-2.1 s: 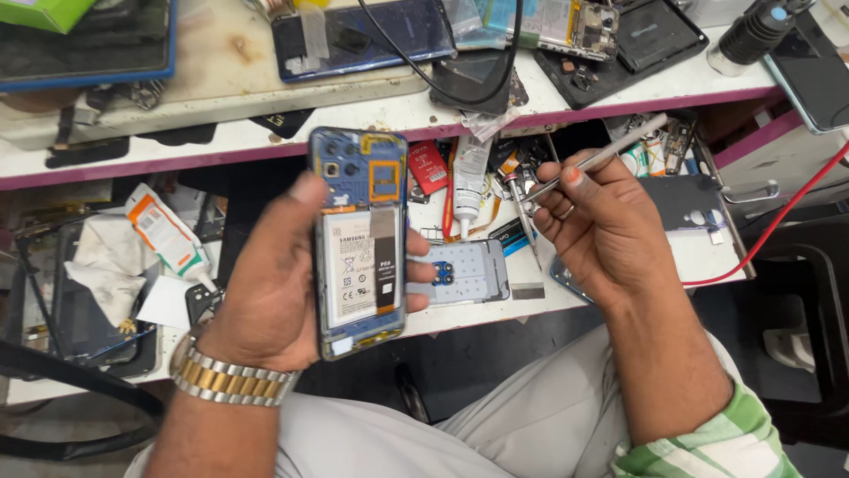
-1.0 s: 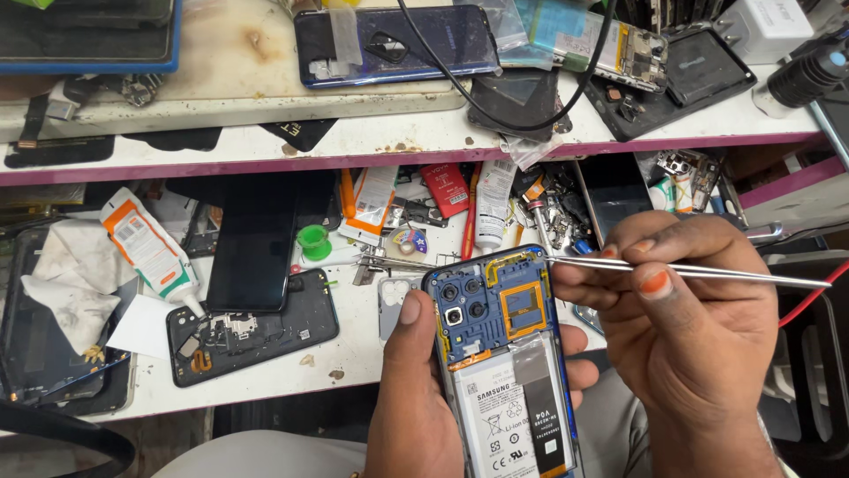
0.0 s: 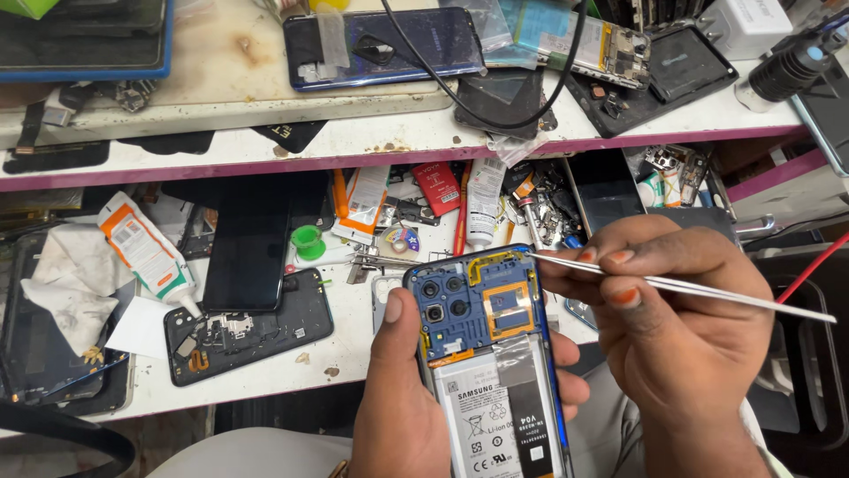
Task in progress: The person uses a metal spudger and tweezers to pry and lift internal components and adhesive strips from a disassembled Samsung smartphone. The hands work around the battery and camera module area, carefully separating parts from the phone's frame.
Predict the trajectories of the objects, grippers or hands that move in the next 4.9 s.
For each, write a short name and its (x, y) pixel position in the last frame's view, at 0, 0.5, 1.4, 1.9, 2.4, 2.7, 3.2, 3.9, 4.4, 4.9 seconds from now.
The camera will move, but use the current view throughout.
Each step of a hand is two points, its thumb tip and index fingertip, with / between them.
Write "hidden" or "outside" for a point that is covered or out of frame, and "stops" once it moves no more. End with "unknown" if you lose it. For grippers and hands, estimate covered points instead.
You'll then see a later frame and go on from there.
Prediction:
opened blue Samsung smartphone: (488, 372) (486, 363) (488, 368) (491, 372) (493, 374) (407, 358) (360, 345) (358, 351) (404, 388) (412, 381)
long metal tweezers: (682, 285) (685, 306) (681, 291) (644, 265) (630, 261) (606, 257) (525, 281) (618, 291) (555, 397) (555, 376)
left hand: (388, 289)/(529, 287) (410, 305)/(514, 296) (388, 296)/(520, 287) (391, 285)/(538, 286) (394, 287)/(539, 299) (283, 287)/(403, 246) (217, 307)/(340, 243) (164, 346)/(339, 256) (230, 308)/(409, 240) (244, 306)/(425, 238)
right hand: (632, 285)/(629, 268) (593, 281)/(602, 276) (617, 281)/(615, 267) (613, 270)/(612, 262) (605, 268)/(602, 259) (544, 272)/(543, 259) (492, 306)/(484, 300) (539, 292)/(542, 263) (519, 405)/(529, 383) (519, 386)/(528, 359)

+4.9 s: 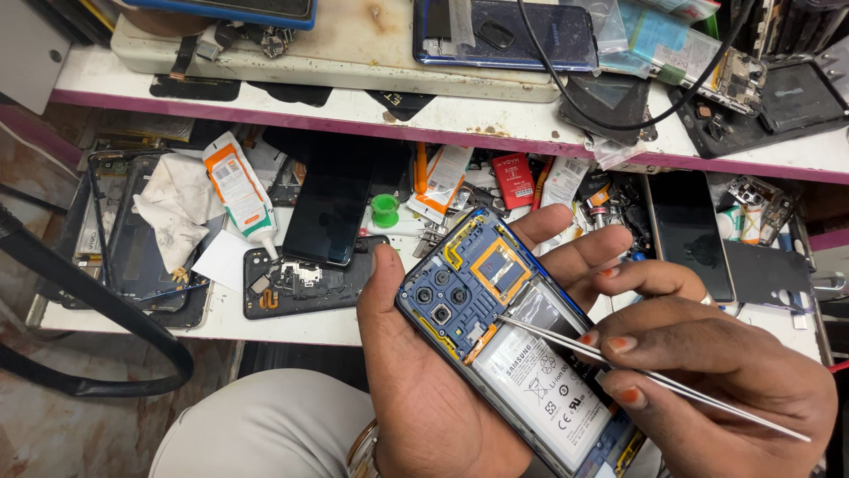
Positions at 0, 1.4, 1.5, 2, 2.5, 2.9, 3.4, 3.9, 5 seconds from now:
opened blue Samsung smartphone: (520, 348) (525, 352) (537, 357) (542, 370) (561, 382) (555, 376) (455, 319) (480, 333) (475, 311)
long metal tweezers: (653, 378) (664, 382) (667, 374) (702, 377) (698, 347) (657, 330) (629, 274) (644, 270) (576, 421)
left hand: (371, 245)/(556, 216) (387, 255)/(561, 218) (394, 247)/(585, 218) (469, 268)/(589, 282) (472, 265)/(638, 292) (457, 260)/(619, 278) (327, 251)/(466, 219) (342, 247)/(489, 224) (306, 313)/(443, 216)
right hand: (611, 380)/(624, 357) (615, 380)/(625, 367) (614, 380)/(622, 364) (636, 383)/(641, 360) (661, 360)/(656, 350) (645, 349)/(648, 341) (600, 289)/(595, 280) (609, 288)/(604, 273) (558, 420)/(589, 396)

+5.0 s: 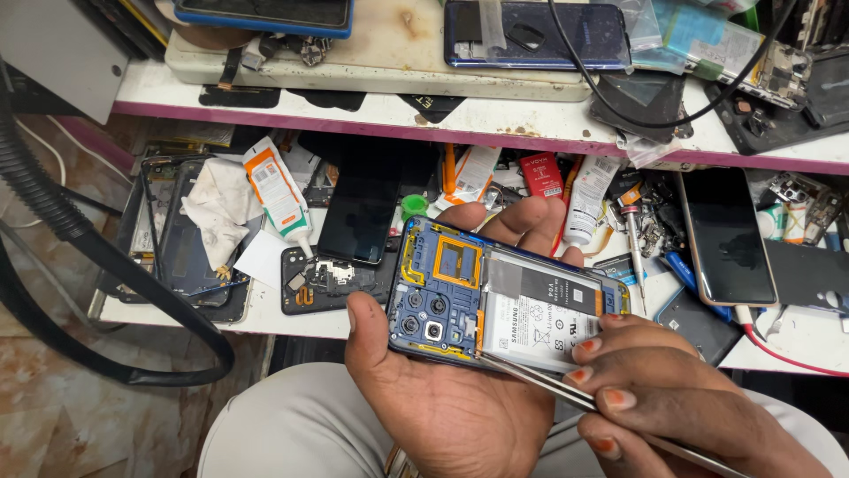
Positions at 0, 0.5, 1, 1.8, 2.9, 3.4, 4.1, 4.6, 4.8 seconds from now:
opened blue Samsung smartphone: (507, 299) (500, 302) (500, 306) (473, 305) (562, 363) (594, 380) (599, 401) (594, 392) (591, 387)
long metal tweezers: (610, 413) (596, 414) (517, 404) (650, 296) (764, 282) (720, 315) (734, 334) (708, 327) (709, 332)
left hand: (344, 297)/(474, 206) (349, 303)/(468, 210) (334, 304)/(448, 219) (309, 269)/(438, 215) (466, 248)/(576, 252) (515, 261)/(630, 289) (534, 264)/(652, 312) (526, 266)/(638, 306) (531, 265)/(635, 304)
right hand: (591, 413)/(623, 387) (568, 426)/(612, 400) (563, 449)/(587, 423) (631, 311)/(623, 297) (737, 295)/(751, 279) (708, 331)/(720, 316) (711, 346)/(719, 335) (689, 340)/(694, 322) (685, 351)/(693, 329)

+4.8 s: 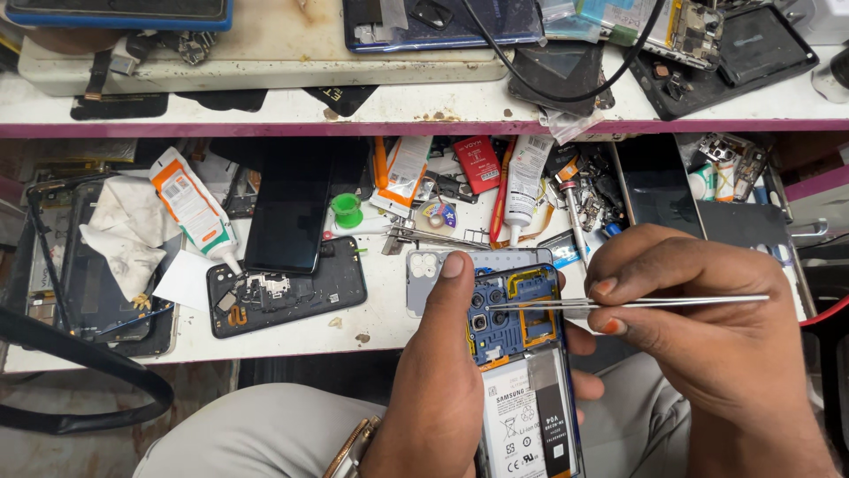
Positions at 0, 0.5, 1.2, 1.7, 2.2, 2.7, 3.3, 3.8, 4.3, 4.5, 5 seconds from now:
opened blue Samsung smartphone: (523, 374) (536, 384) (528, 375) (527, 375) (522, 373) (453, 349) (516, 363) (552, 392) (548, 390) (546, 385) (571, 407)
long metal tweezers: (629, 303) (592, 295) (590, 289) (593, 289) (651, 261) (594, 252) (699, 233) (654, 281) (654, 287) (667, 303) (676, 296)
left hand: (452, 259)/(561, 283) (454, 259)/(579, 290) (447, 258)/(573, 293) (449, 257)/(569, 287) (443, 251)/(559, 278) (316, 248)/(447, 216) (439, 258)/(543, 270) (488, 276)/(583, 285) (486, 272)/(585, 291) (480, 269)/(578, 286) (493, 292)/(607, 317)
right hand: (609, 324)/(614, 302) (592, 308)/(598, 291) (588, 305)/(593, 282) (590, 304)/(593, 281) (650, 276)/(656, 265) (575, 266)/(570, 258) (675, 252)/(684, 236) (635, 296)/(649, 286) (637, 304)/(649, 297) (631, 312)/(637, 300) (645, 311)/(658, 306)

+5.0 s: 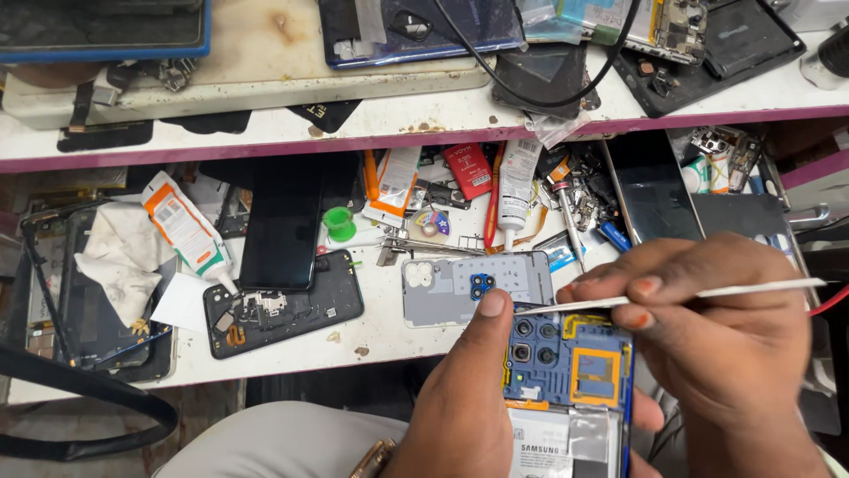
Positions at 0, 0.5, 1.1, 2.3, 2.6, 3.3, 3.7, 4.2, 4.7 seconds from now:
opened blue Samsung smartphone: (568, 412) (558, 405) (553, 399) (573, 421) (564, 417) (578, 431) (583, 431) (505, 380) (482, 368)
long metal tweezers: (667, 296) (651, 291) (675, 337) (698, 306) (696, 311) (711, 330) (659, 287) (650, 244) (594, 249)
left hand: (486, 298)/(601, 319) (481, 297)/(597, 302) (482, 290)/(594, 307) (505, 294)/(618, 328) (503, 298)/(606, 322) (528, 305)/(610, 337) (518, 304)/(627, 329) (404, 270)/(532, 289) (360, 266)/(483, 260)
right hand: (637, 312)/(650, 307) (629, 305)/(644, 295) (637, 332)/(645, 319) (666, 319)/(673, 307) (666, 321)/(678, 301) (643, 337)/(647, 328) (609, 316)/(624, 294) (594, 264)/(593, 254) (555, 276)/(548, 272)

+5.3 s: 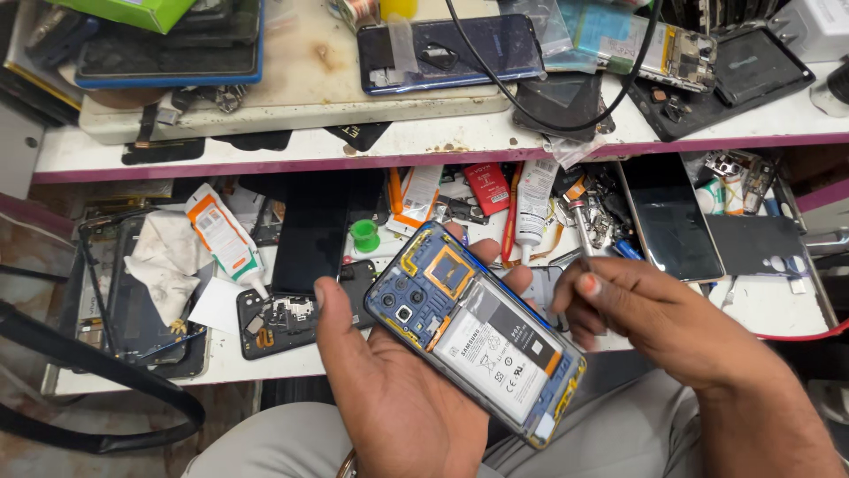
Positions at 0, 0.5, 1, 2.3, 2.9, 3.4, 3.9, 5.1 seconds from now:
opened blue Samsung smartphone: (475, 332) (466, 314) (619, 409) (400, 309) (433, 300) (405, 310) (393, 302) (396, 300)
long metal tweezers: (584, 239) (580, 250) (676, 225) (676, 358) (685, 384) (675, 356) (683, 399) (686, 386)
left hand: (317, 291)/(453, 231) (275, 312)/(433, 213) (513, 301)/(657, 381) (343, 366)/(405, 208) (379, 359)/(446, 227) (298, 317)/(392, 213) (295, 321)/(389, 208) (304, 319)/(402, 210)
right hand: (586, 279)/(567, 314) (585, 311)/(567, 323) (682, 265)/(654, 287) (620, 355)/(606, 343) (612, 379)/(597, 354) (618, 368)/(606, 348) (598, 375)/(592, 358) (606, 382)/(591, 358)

